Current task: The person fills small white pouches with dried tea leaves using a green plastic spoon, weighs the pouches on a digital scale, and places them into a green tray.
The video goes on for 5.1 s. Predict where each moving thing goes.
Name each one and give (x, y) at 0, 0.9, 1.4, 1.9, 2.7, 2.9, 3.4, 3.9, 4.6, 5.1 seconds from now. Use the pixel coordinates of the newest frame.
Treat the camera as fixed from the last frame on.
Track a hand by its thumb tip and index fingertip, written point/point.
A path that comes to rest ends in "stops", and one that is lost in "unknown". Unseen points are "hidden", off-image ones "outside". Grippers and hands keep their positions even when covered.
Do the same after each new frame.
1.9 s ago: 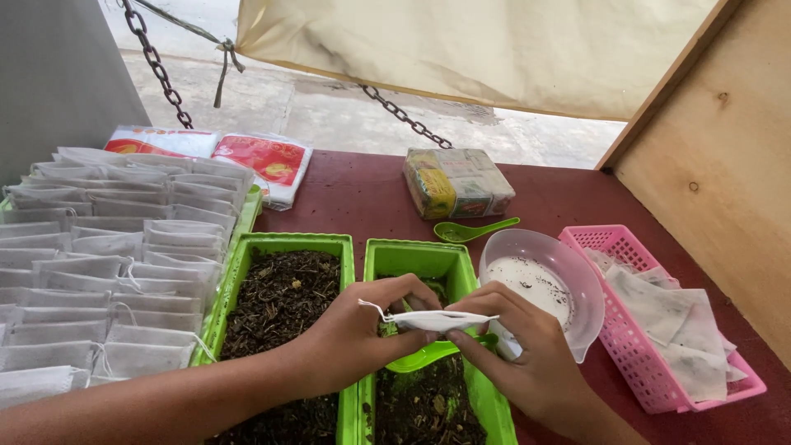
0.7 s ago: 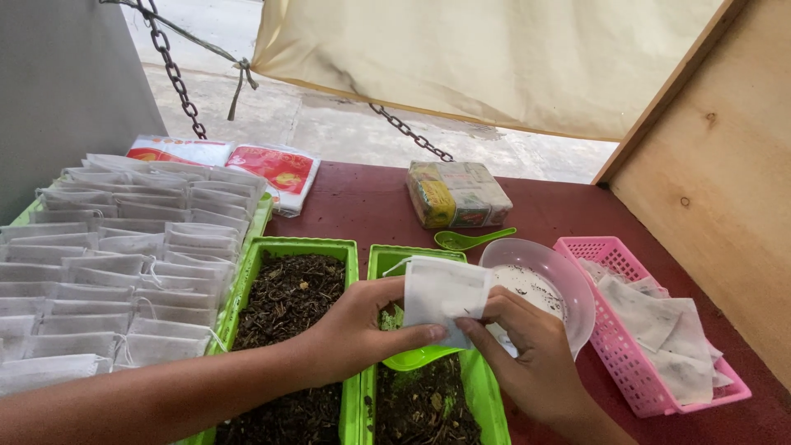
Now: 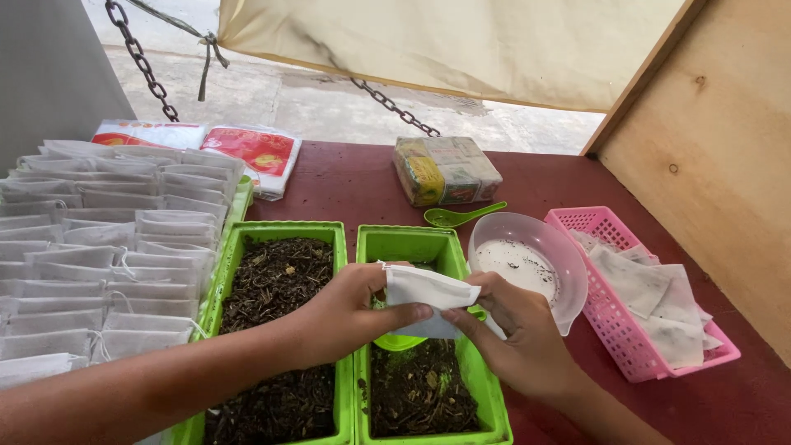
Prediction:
white drawstring tea pouch: (428, 300) (534, 254) (522, 249) stops
left hand: (431, 310)/(436, 302) (530, 257)/(532, 231) (526, 216)/(520, 203) (515, 198)/(508, 211) (518, 235)/(506, 212) (516, 237)/(504, 211) (518, 233)/(506, 210) (519, 234)/(506, 211) (512, 239)/(506, 211) (509, 240)/(504, 211)
right hand: (448, 312)/(452, 301) (550, 256)/(553, 243) (574, 240)/(581, 213) (577, 236)/(585, 239) (574, 237)/(578, 248) (573, 237)/(577, 247) (572, 237)/(577, 245) (573, 240)/(579, 249) (575, 241)/(579, 245) (570, 239)/(581, 240)

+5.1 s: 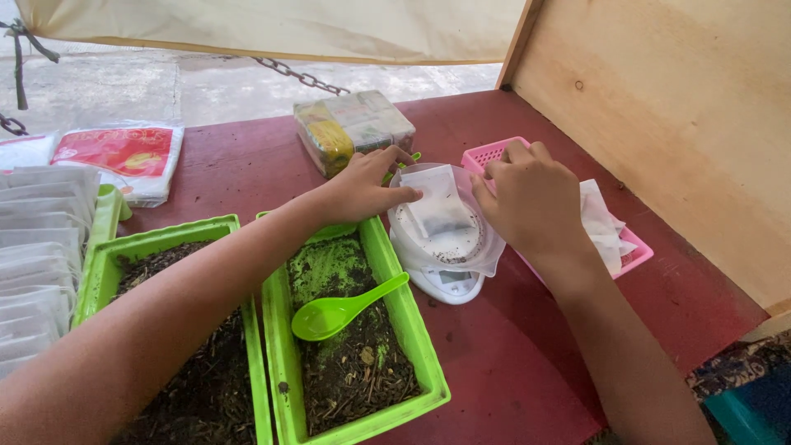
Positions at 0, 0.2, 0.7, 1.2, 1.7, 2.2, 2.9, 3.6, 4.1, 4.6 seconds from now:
white drawstring tea pouch: (436, 201) (436, 201) (434, 206) (414, 197) (146, 346) outside outside hidden hidden hidden
white drawstring tea pouch: hidden hidden hidden hidden hidden hidden hidden hidden (549, 215) (543, 192)
left hand: (421, 195)/(414, 165) (420, 196)/(413, 165) (427, 182)/(416, 158) (369, 220)/(346, 194) (114, 389)/(103, 397) outside outside (144, 313)/(149, 267) (523, 219)/(507, 207) (536, 181)/(508, 146)
right hand: (481, 180)/(493, 178) (477, 180)/(483, 179) (457, 211)/(452, 199) (437, 197)/(432, 156) (190, 329)/(205, 325) outside outside (365, 149)/(392, 142) (537, 203)/(541, 194) (541, 173)/(541, 156)

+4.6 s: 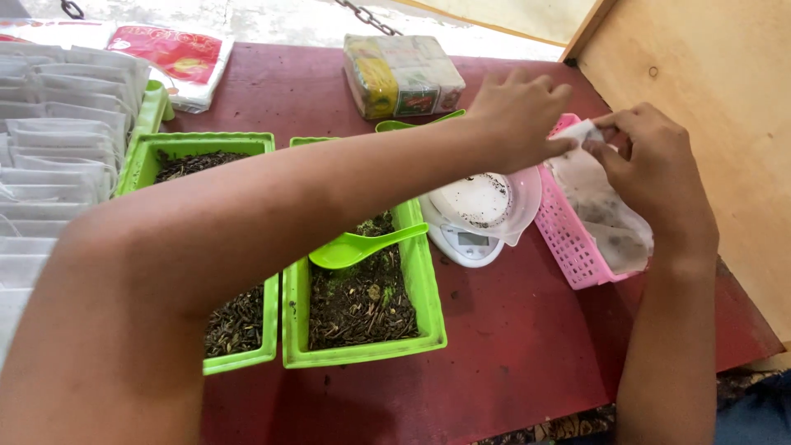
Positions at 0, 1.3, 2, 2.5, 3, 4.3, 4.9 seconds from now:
white drawstring tea pouch: (583, 164) (259, 163) (271, 205) (285, 196) (314, 215) (350, 205) (343, 206)
green plastic spoon: (366, 246) (359, 244) (355, 193) (363, 221) (332, 245) stops
left hand: (579, 150)/(559, 109) (256, 179)/(235, 168) (275, 213)/(268, 184) (257, 186)/(258, 157) (299, 198)/(329, 160) (352, 236)/(355, 152) (350, 238)/(361, 158)
right hand: (586, 144)/(591, 126) (378, 249)/(389, 229) (375, 198)/(376, 192) (375, 218)/(386, 214) (371, 218)/(359, 209) (382, 207)/(369, 196) (375, 217)/(362, 215)

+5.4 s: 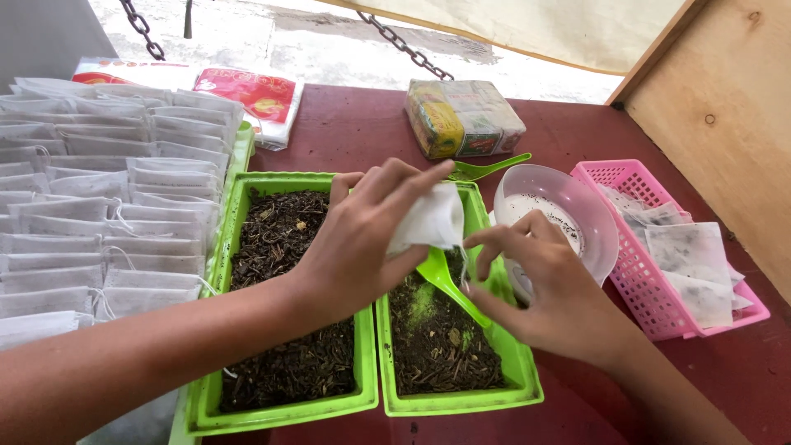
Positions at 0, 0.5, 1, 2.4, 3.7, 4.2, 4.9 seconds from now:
white drawstring tea pouch: (429, 219) (408, 213) (425, 244) (427, 251) (423, 246) (425, 246) (414, 235)
green plastic spoon: (447, 284) (447, 284) (443, 298) (470, 259) (453, 257) (463, 244) (479, 260)
left hand: (426, 251)/(448, 168) (410, 239)/(418, 182) (413, 270)/(436, 213) (419, 254)/(439, 216) (419, 256)/(439, 212) (411, 258)/(439, 207) (394, 243)/(431, 204)
right hand: (464, 292)/(465, 258) (468, 291)/(468, 269) (448, 333)/(451, 288) (506, 252)/(487, 243) (483, 275)/(461, 263) (511, 250)/(492, 246) (508, 262)/(489, 261)

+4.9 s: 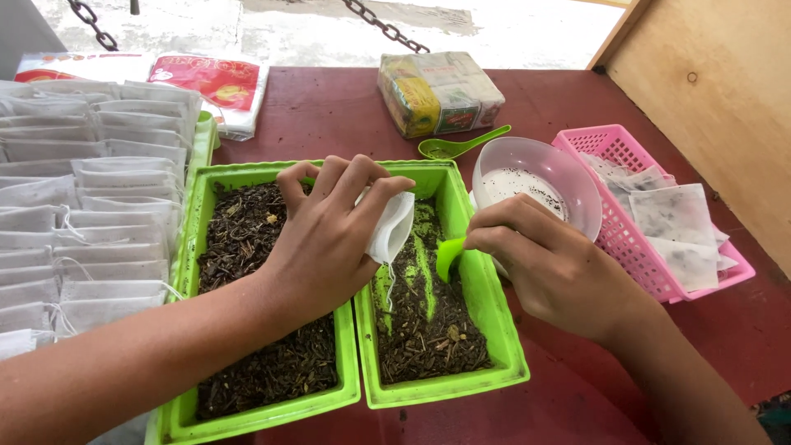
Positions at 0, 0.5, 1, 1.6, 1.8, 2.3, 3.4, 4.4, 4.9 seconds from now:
green plastic spoon: (455, 248) (443, 271) (455, 275) (471, 306) (475, 309) (446, 325) (440, 323) (476, 261) (480, 235)
right hand: (486, 248)/(467, 249) (490, 260)/(463, 258) (505, 261)/(471, 275) (494, 280)/(458, 285) (486, 288)/(457, 277) (461, 327)/(450, 306) (454, 312)/(444, 303) (522, 218)/(502, 227) (531, 189)/(512, 199)

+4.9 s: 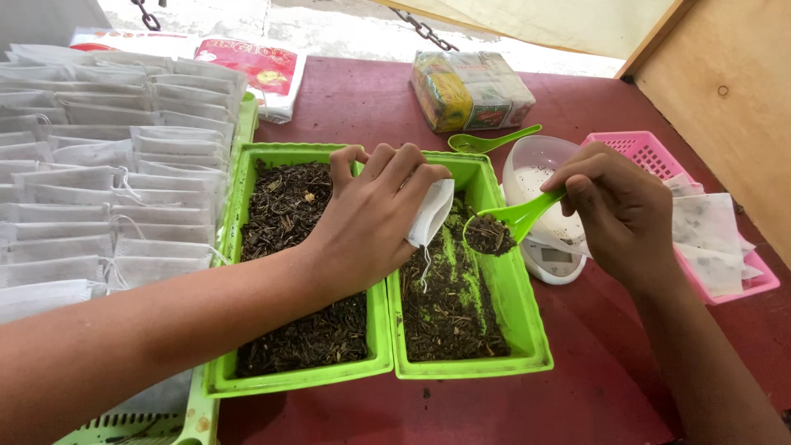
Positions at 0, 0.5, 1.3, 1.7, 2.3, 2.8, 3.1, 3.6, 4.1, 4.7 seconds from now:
white drawstring tea pouch: (430, 213) (430, 214) (429, 228) (435, 232) (434, 224) (426, 193) (434, 176) (455, 218) (498, 181) (470, 186)
green plastic spoon: (515, 219) (520, 213) (492, 229) (483, 235) (486, 233) (528, 186) (476, 231) (459, 260) stops
left hand: (405, 227)/(439, 179) (408, 222)/(442, 181) (421, 237)/(443, 193) (432, 251)/(455, 206) (475, 250)/(477, 204) (456, 190)/(460, 184) (467, 171)/(479, 159) (488, 201)/(490, 184) (484, 224)/(471, 160) (469, 245)/(464, 202)
right hand: (570, 177)/(548, 187) (573, 171)/(549, 182) (549, 204)/(533, 204) (494, 253)/(501, 228) (514, 253)/(529, 271) (556, 195)/(570, 209) (495, 234)/(505, 230) (484, 265)/(489, 214) (512, 219)/(511, 213) (493, 226)/(500, 204)

